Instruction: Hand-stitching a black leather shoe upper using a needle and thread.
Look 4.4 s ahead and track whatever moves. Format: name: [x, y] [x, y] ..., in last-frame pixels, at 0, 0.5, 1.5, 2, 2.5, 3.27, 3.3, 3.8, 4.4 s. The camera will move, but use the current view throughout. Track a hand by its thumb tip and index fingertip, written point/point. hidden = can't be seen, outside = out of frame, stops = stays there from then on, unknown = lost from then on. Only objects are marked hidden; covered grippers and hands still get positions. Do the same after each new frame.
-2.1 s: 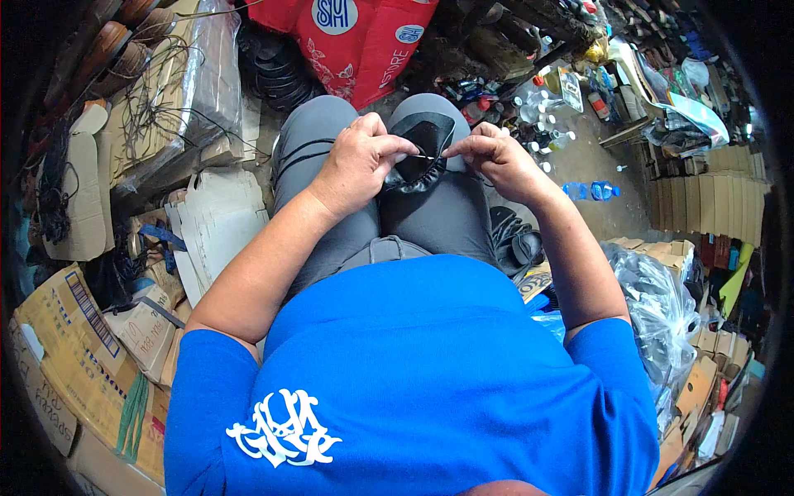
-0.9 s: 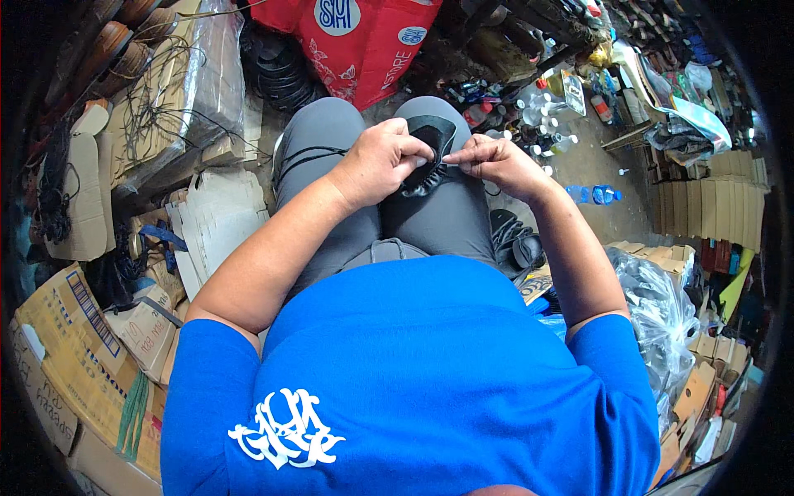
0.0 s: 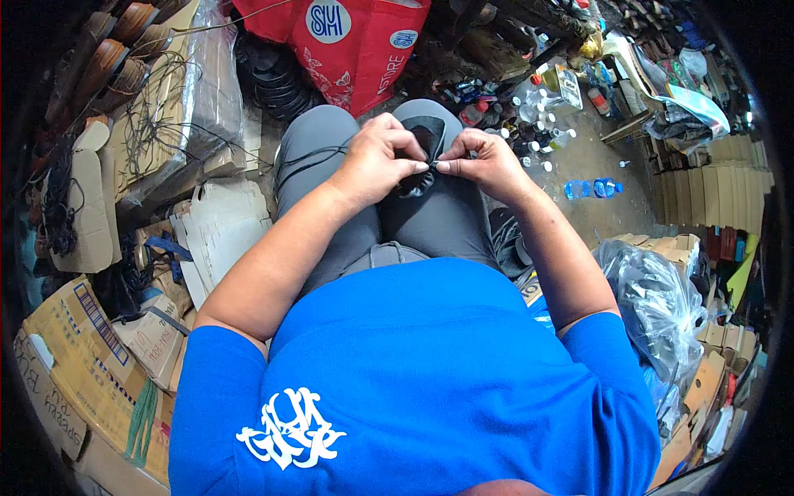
black leather shoe upper: [421, 154] [421, 153] [405, 158] [405, 158] [405, 158] [406, 170] stops
metal sewing needle: [437, 162] [454, 162] [519, 136] [486, 172] [470, 164] [443, 153] [443, 154] [435, 163] hidden
metal sewing needle: hidden hidden [284, 141] [306, 171] hidden hidden hidden hidden hidden
black stitching thread: [310, 156] [302, 163] [332, 162] [344, 156] [339, 162] [309, 123] stops
left hand: [415, 160]/[416, 151] [407, 162]/[408, 157] [281, 152]/[281, 149] [291, 178]/[299, 165] [243, 151]/[263, 121] [417, 156]/[420, 127] [422, 158]/[422, 131] [426, 162]/[425, 150] [417, 168]/[432, 156]
right hand: [441, 169]/[446, 164] [473, 182]/[477, 181] [522, 141]/[521, 143] [501, 186]/[486, 170] [528, 186]/[525, 158] [465, 157]/[458, 148] [460, 157]/[455, 149] [449, 167]/[443, 160] [455, 179]/[441, 174]

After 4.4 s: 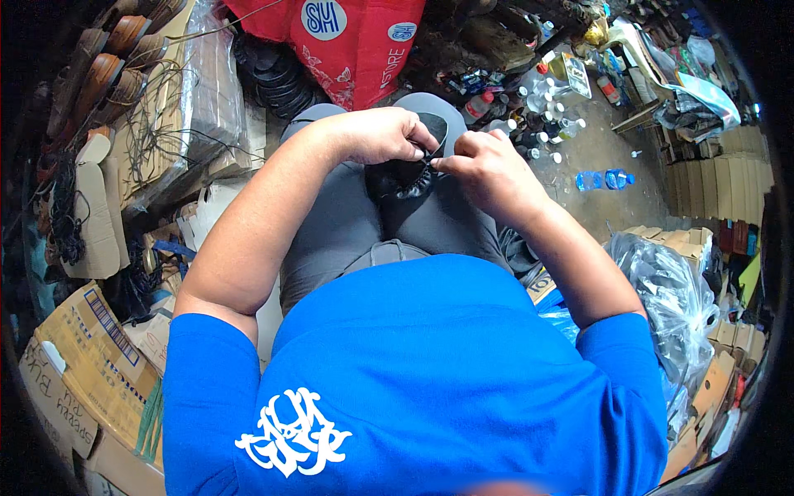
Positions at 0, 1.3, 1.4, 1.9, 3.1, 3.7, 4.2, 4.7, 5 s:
metal sewing needle: hidden hidden [493, 98] hidden hidden [439, 155] [432, 153] [437, 148] [430, 148]
black stitching thread: [304, 122] [369, 127] [371, 125] [334, 132] [452, 164] [468, 178] [471, 185] [477, 178] [480, 176]
left hand: [416, 165]/[433, 151] [338, 77]/[352, 123] [339, 75]/[347, 122] [295, 97]/[310, 125] [380, 135]/[386, 108] [423, 143]/[429, 131] [417, 148]/[434, 139] stops
right hand: [456, 175]/[441, 171] [475, 109]/[479, 108] [488, 91]/[480, 95] [510, 132]/[497, 147] [473, 150]/[467, 130] [468, 164]/[458, 156] [459, 163]/[446, 153] [455, 153]/[446, 149] [449, 156]/[438, 151]

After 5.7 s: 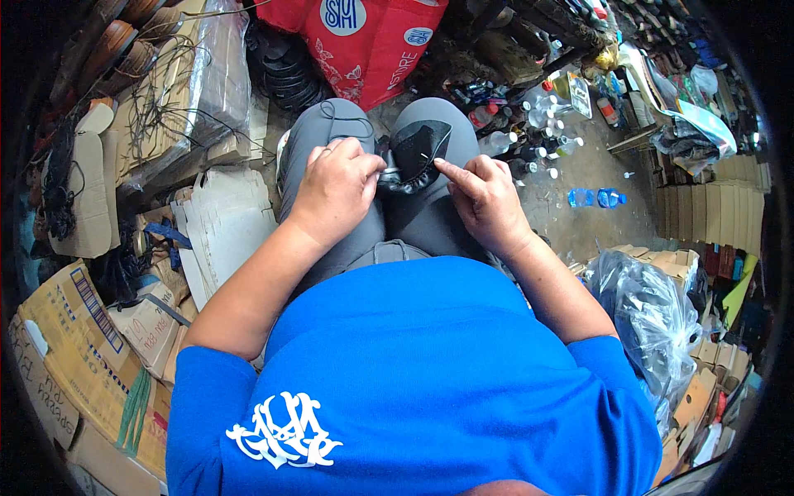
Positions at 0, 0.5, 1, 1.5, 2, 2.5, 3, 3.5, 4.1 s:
black leather shoe upper: [414, 156] [420, 155] [422, 156] [424, 154] [431, 156] [429, 155] [427, 153] [434, 155] [417, 154]
metal sewing needle: [428, 157] [430, 157] [438, 161] [438, 161] [437, 162] [436, 162] [421, 157] [409, 159] [394, 161]
metal sewing needle: hidden [409, 154] [425, 159] [428, 160] [439, 160] [450, 160] [462, 157] [470, 157] [451, 159]
left hand: [371, 172]/[384, 163] [389, 169]/[397, 159] [397, 164]/[413, 157] [401, 164]/[417, 159] [416, 166]/[429, 159] [425, 166]/[427, 157] [405, 159]/[404, 154] [420, 157]/[424, 152] [369, 164]/[375, 159]
right hand: [459, 189]/[438, 164] [468, 184]/[444, 165] [484, 172]/[448, 159] [484, 172]/[448, 161] [466, 177]/[445, 163] [448, 169]/[444, 154] [464, 167]/[461, 152] [507, 143]/[510, 144] [477, 162]/[470, 160]

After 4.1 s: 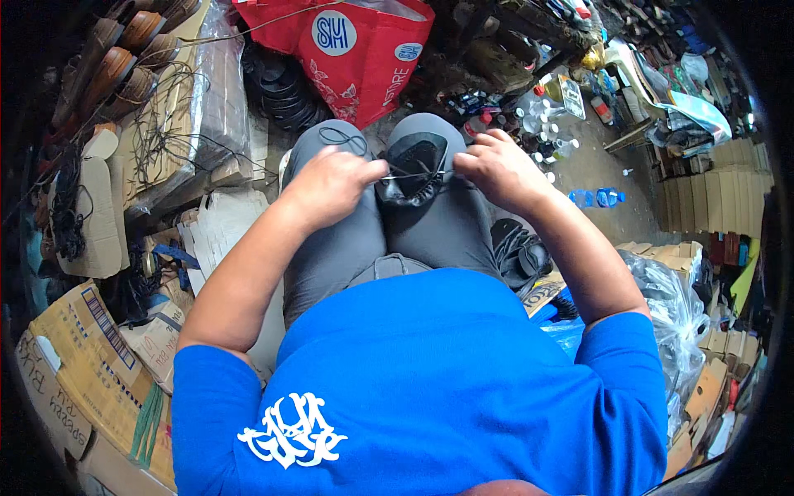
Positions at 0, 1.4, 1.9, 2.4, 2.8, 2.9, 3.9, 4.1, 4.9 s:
black stitching thread: [342, 139] [301, 169] [356, 163] [308, 141] [308, 142] [309, 143] [315, 142] [452, 177] [453, 178]
left hand: [367, 182]/[373, 177] [378, 184]/[380, 177] [327, 143]/[328, 125] [425, 171]/[425, 154] [428, 173]/[433, 162] [426, 177]/[436, 168] [417, 162]/[427, 130] [388, 181]/[387, 153] [328, 87]/[337, 129]
right hand: [472, 173]/[465, 172] [451, 186]/[451, 187] [490, 162]/[476, 148] [460, 169]/[454, 164] [452, 184]/[445, 176] [453, 190]/[444, 180] [441, 178]/[434, 168] [464, 163]/[456, 162] [506, 134]/[503, 163]

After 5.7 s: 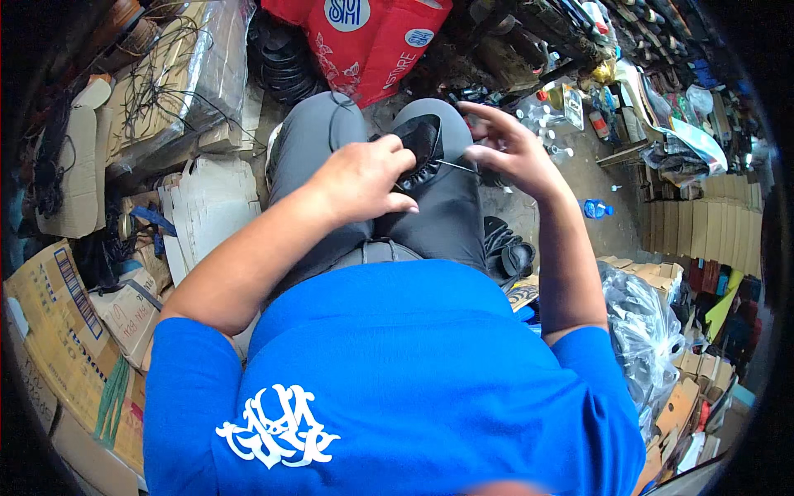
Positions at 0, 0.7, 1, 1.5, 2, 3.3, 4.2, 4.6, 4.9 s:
black leather shoe upper: [419, 149] [409, 159] stops
metal sewing needle: [457, 166] [439, 168] [456, 178] [444, 166] stops
black stitching thread: [337, 118] [476, 222] [478, 220] [347, 173] [346, 173] [344, 174] [349, 178] stops
left hand: [408, 204]/[404, 170] [407, 143]/[412, 117] [432, 151]/[435, 129] [428, 153]/[441, 145] [426, 157]/[443, 148] [418, 158]/[442, 151] [427, 163]/[448, 152] stops
right hand: [469, 156]/[464, 109] [450, 153]/[462, 145] [464, 184]/[482, 196] [465, 180]/[454, 166] [458, 176]/[450, 165] [454, 178]/[449, 169] [453, 172]/[444, 166] [460, 176]/[447, 165] [446, 177]/[440, 165]

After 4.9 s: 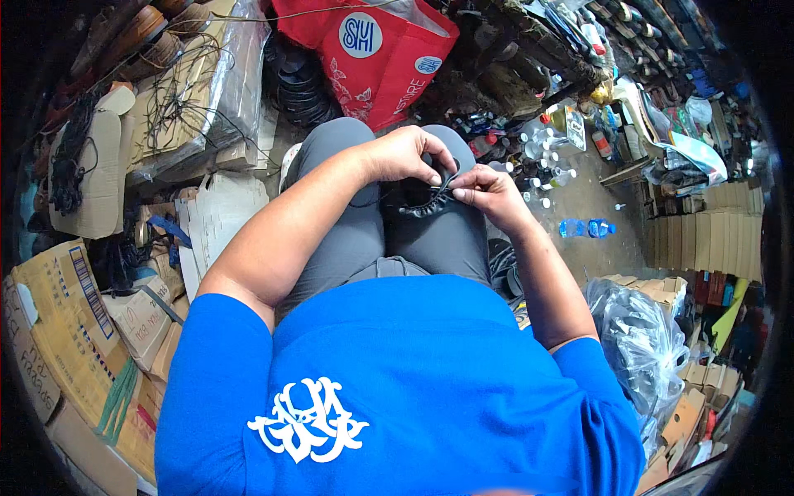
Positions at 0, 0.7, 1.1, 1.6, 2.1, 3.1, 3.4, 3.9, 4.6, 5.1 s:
metal sewing needle: hidden [411, 184] [430, 187] [433, 189] [435, 189] [430, 185] [450, 185] [451, 186] [468, 191] [447, 187]
metal sewing needle: [447, 185] [435, 187] [445, 189] [446, 190] [445, 190] [443, 188] [438, 187] [428, 184] [424, 184] [420, 184]
black stitching thread: [363, 198] [271, 152] [271, 152] [271, 152] [272, 152] [272, 153] [273, 153] [273, 151] [466, 203] [451, 197]
left hand: [434, 183]/[452, 172] [390, 188]/[400, 179] [403, 189]/[420, 180] [405, 190]/[421, 182] [409, 193]/[424, 186] [411, 196]/[422, 180] [423, 189]/[428, 180] [415, 189]/[415, 182] [421, 178]/[423, 174] [394, 184]/[400, 182]
right hand: [453, 199]/[448, 187] [460, 217]/[446, 195] [480, 202]/[453, 190] [484, 202]/[454, 189] [476, 201]/[452, 189] [458, 205]/[446, 185] [451, 200]/[446, 180] [461, 192]/[467, 189] [501, 164]/[504, 156] [465, 191]/[462, 188]

